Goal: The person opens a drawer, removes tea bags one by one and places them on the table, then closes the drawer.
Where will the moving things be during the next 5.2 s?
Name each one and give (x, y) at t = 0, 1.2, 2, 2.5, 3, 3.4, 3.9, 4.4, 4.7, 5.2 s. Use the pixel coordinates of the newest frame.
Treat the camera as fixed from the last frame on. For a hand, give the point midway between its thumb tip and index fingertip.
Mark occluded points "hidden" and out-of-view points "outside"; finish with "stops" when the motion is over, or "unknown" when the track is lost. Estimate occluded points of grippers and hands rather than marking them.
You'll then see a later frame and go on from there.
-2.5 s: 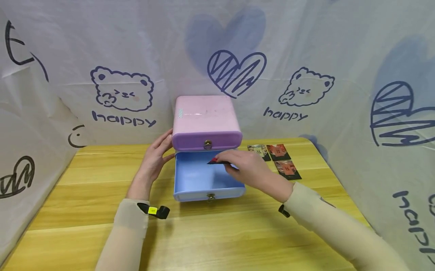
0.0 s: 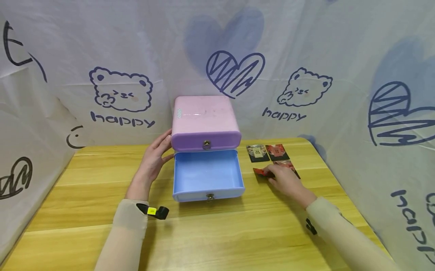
right hand: (262, 173) (257, 174) (259, 160) (240, 172) (214, 194) (204, 208) (206, 203) (207, 202) (207, 199) (206, 188)

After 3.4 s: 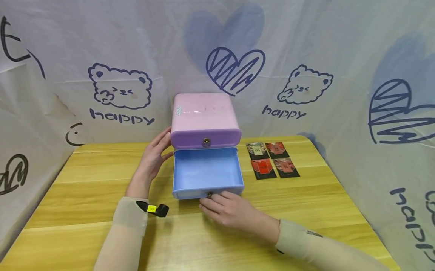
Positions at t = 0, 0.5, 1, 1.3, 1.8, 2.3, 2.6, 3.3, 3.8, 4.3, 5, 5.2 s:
blue plastic drawer: (208, 175) (208, 174) (208, 174) (208, 174) (206, 170) (207, 166) (207, 163) (204, 157) stops
right hand: (204, 205) (206, 201) (206, 200) (207, 196) (206, 186) (207, 177) (206, 173) (205, 164) (204, 159) (204, 162) (200, 173) (200, 175)

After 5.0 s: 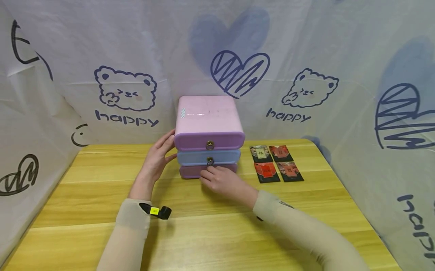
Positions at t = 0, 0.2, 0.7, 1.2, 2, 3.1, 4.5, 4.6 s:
purple plastic drawer: (201, 172) (201, 172) (201, 172) (202, 171) (203, 172) (208, 181) (210, 191) (210, 191)
right hand: (203, 175) (204, 177) (205, 177) (206, 175) (206, 174) (205, 189) (208, 214) (208, 215)

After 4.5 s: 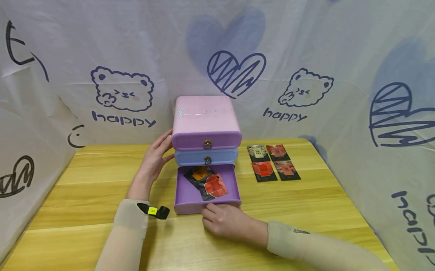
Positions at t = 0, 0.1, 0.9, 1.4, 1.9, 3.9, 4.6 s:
red and black tea bag: (213, 187) (213, 187) (213, 187) (209, 187) (208, 188) (207, 173) (236, 169)
right hand: (206, 214) (206, 214) (203, 187) (212, 184) (208, 188) (209, 170) (230, 168)

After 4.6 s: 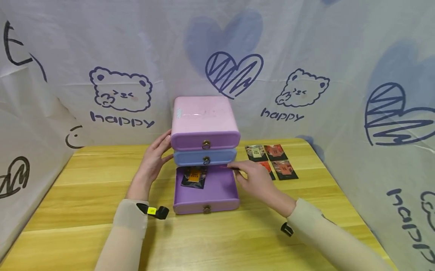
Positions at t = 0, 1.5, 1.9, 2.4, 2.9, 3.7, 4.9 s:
red and black tea bag: (235, 168) (291, 181) (291, 187) (293, 190) stops
right hand: (229, 167) (286, 180) (287, 186) (287, 191) (287, 193) (277, 173) (203, 177)

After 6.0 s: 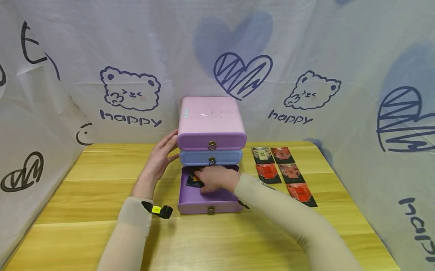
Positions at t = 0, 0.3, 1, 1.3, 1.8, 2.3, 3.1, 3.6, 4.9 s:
orange and black tea bag: (195, 179) (195, 180) (195, 181) (195, 180) (196, 177) (198, 176) (206, 168) (225, 165) (269, 184)
right hand: (197, 180) (196, 182) (196, 180) (196, 179) (198, 177) (201, 174) (211, 169) (231, 167) (270, 185)

